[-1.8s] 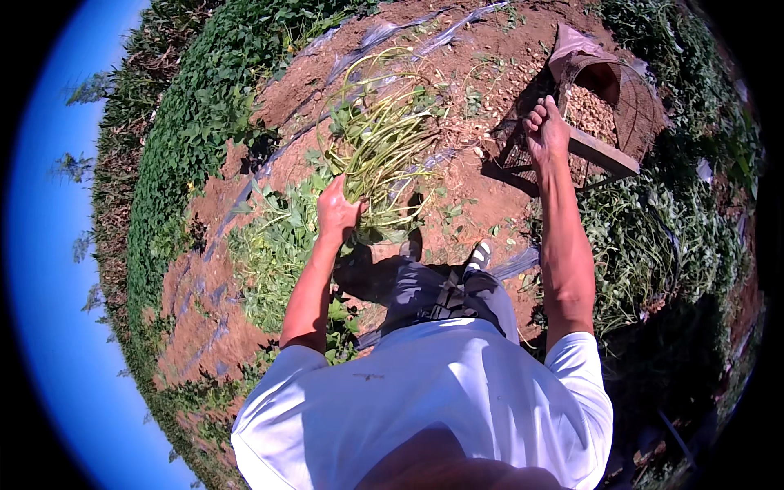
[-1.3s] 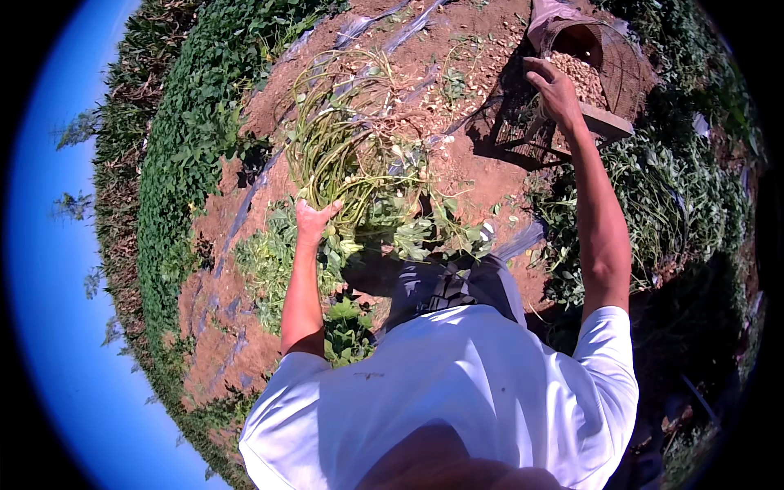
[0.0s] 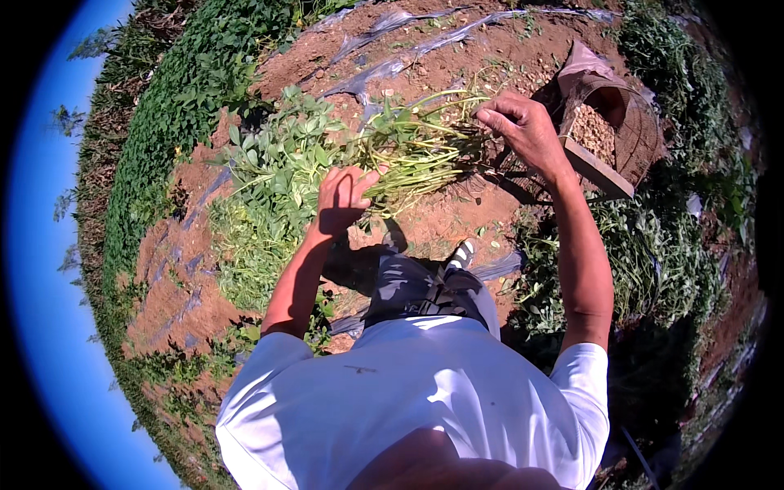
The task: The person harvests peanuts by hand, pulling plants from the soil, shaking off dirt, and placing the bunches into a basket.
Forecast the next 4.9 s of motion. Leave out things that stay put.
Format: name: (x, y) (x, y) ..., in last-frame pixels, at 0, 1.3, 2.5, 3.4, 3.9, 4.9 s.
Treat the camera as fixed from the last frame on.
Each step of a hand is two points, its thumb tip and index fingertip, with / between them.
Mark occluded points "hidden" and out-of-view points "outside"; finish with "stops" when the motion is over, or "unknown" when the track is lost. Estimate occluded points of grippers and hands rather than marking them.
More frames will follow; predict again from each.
peanut plant bunch with stripped roots: (374, 159) (412, 174) (374, 147) (385, 162) (365, 153) (375, 136)
left hand: (366, 198)/(381, 169) (382, 208)/(397, 186) (343, 181)/(337, 159) (344, 185)/(350, 173) (340, 186)/(334, 162) (338, 138)/(350, 123)
right hand: (487, 109)/(486, 107) (511, 102)/(508, 119) (481, 99)/(484, 79) (460, 111)/(459, 92) (597, 69)/(606, 52) (460, 138)/(465, 112)

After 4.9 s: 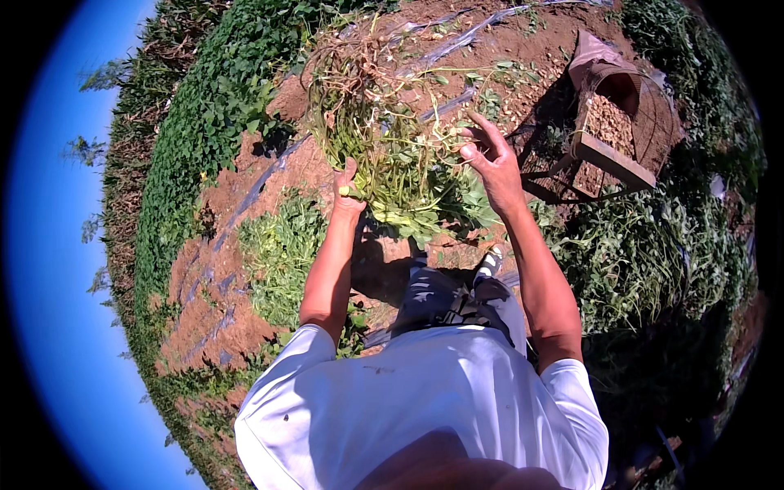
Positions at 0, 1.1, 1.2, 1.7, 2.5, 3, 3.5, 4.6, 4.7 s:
peanut plant bunch with stripped roots: (386, 153) (336, 195) (327, 195) (276, 213) hidden hidden hidden hidden hidden
left hand: (350, 159)/(361, 143) (305, 219)/(306, 206) (281, 216)/(290, 202) (231, 235)/(243, 229) (397, 220)/(402, 210) (538, 145)/(539, 131) (581, 120)/(571, 120) (484, 165)/(481, 155) (576, 168)/(576, 155)
right hand: (464, 149)/(468, 121) (417, 239)/(406, 219) (412, 239)/(402, 220) (401, 228)/(396, 218) (485, 337)/(487, 335) (538, 324)/(538, 320) (528, 350)/(530, 348) (558, 312)/(557, 311) (572, 314)/(571, 312)

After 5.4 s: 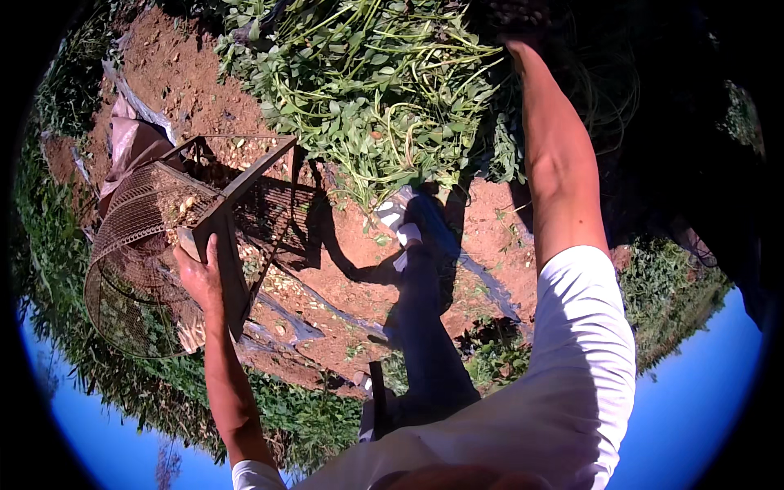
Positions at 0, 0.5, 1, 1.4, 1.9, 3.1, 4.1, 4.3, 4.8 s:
leafy peanut plant bunch with pods: (490, 80) (535, 128) (496, 299) (313, 477) (289, 489) (309, 465) (317, 450) (291, 442) (277, 466)
left hand: (211, 238)/(183, 244) (217, 233)/(191, 240) (358, 457)/(274, 389) (324, 470)/(280, 424) (291, 475)/(282, 485) (296, 473)/(284, 465) (295, 465)/(233, 426) (307, 435)/(255, 418) (285, 489)/(264, 473)
right hand: (496, 32)/(513, 22) (550, 129)/(553, 122) (500, 305)/(516, 279) outside/(287, 489) outside/(266, 489) (282, 455)/(280, 446) (296, 465)/(286, 437) (300, 478)/(277, 445) (211, 447)/(185, 415)

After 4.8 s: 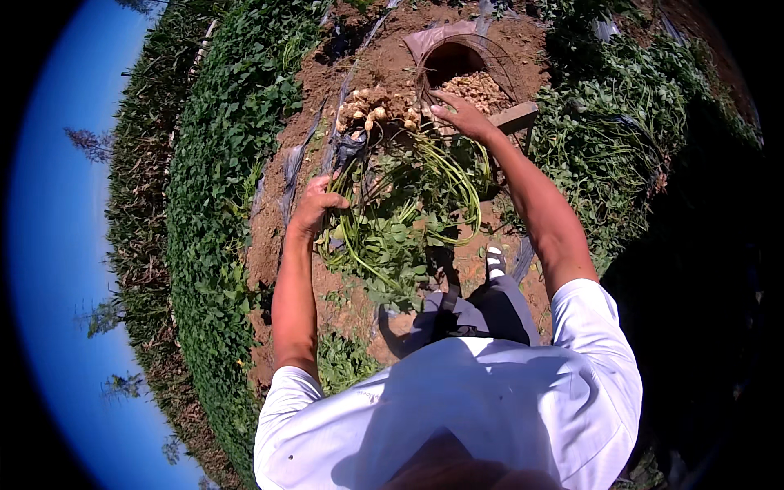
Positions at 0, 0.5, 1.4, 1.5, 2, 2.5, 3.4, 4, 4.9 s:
leafy peanut plant bunch with pods: (386, 184) (346, 204) (364, 232) (360, 232) (357, 247) (356, 258) (363, 264) (357, 241) (327, 275)
left hand: (339, 199)/(333, 180) (312, 216)/(304, 205) (337, 240)/(334, 237) (343, 236)/(335, 236) (353, 257)/(346, 249) (360, 267)/(347, 254) (350, 275)/(341, 261) (364, 252)/(339, 244) (317, 275)/(309, 274)
right hand: (433, 111)/(433, 96) (379, 207)/(388, 195) (407, 212)/(412, 200) (395, 227)/(400, 213) (368, 280)/(358, 265) (360, 243)/(363, 237) (382, 245)/(387, 233) (364, 280)/(364, 259) (405, 288)/(399, 280)

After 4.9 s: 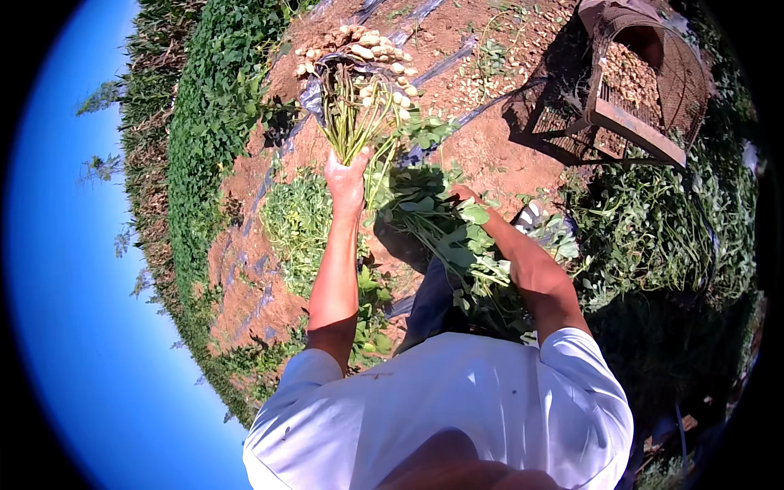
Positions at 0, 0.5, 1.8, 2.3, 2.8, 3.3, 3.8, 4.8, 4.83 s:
leafy peanut plant bunch with pods: (374, 147) (406, 132) (440, 141) (438, 130) (447, 126) (434, 151) (417, 141) stops
left hand: (366, 150)/(355, 140) (399, 145)/(387, 127) (434, 150)/(424, 130) (441, 139)/(424, 124) (453, 149)/(432, 133) (420, 165)/(408, 146) (409, 156)/(401, 142) (407, 159)/(408, 147) (412, 160)/(410, 152)
right hand: (449, 207)/(446, 191) (484, 163)/(478, 145) (478, 141)/(485, 140) (472, 133)/(489, 115) (465, 126)/(479, 118) (599, 88)/(610, 87) (457, 138)/(462, 117) (426, 171)/(422, 155) (424, 176)/(421, 161)

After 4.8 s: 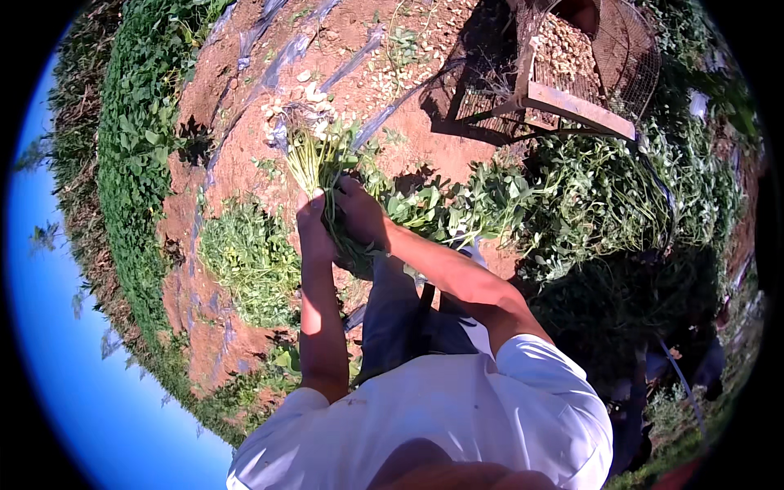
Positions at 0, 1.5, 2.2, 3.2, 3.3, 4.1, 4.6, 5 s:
leafy peanut plant bunch with pods: (328, 178) (389, 140) (373, 149) (376, 120) (375, 114) (415, 133) (398, 130) (372, 149)
left hand: (324, 198)/(321, 185) (373, 129)/(371, 130) (367, 144)/(366, 140) (363, 120)/(357, 108) (365, 116)/(353, 104) (389, 137)/(385, 140) (386, 139)/(379, 137) (372, 170)/(357, 161)
right hand: (341, 212)/(334, 195) (574, 87)/(579, 89) (571, 83)/(577, 83) (567, 81)/(573, 80) (573, 86)/(579, 88) (572, 83)/(578, 80) (561, 77)/(566, 78) (550, 84)/(550, 78)

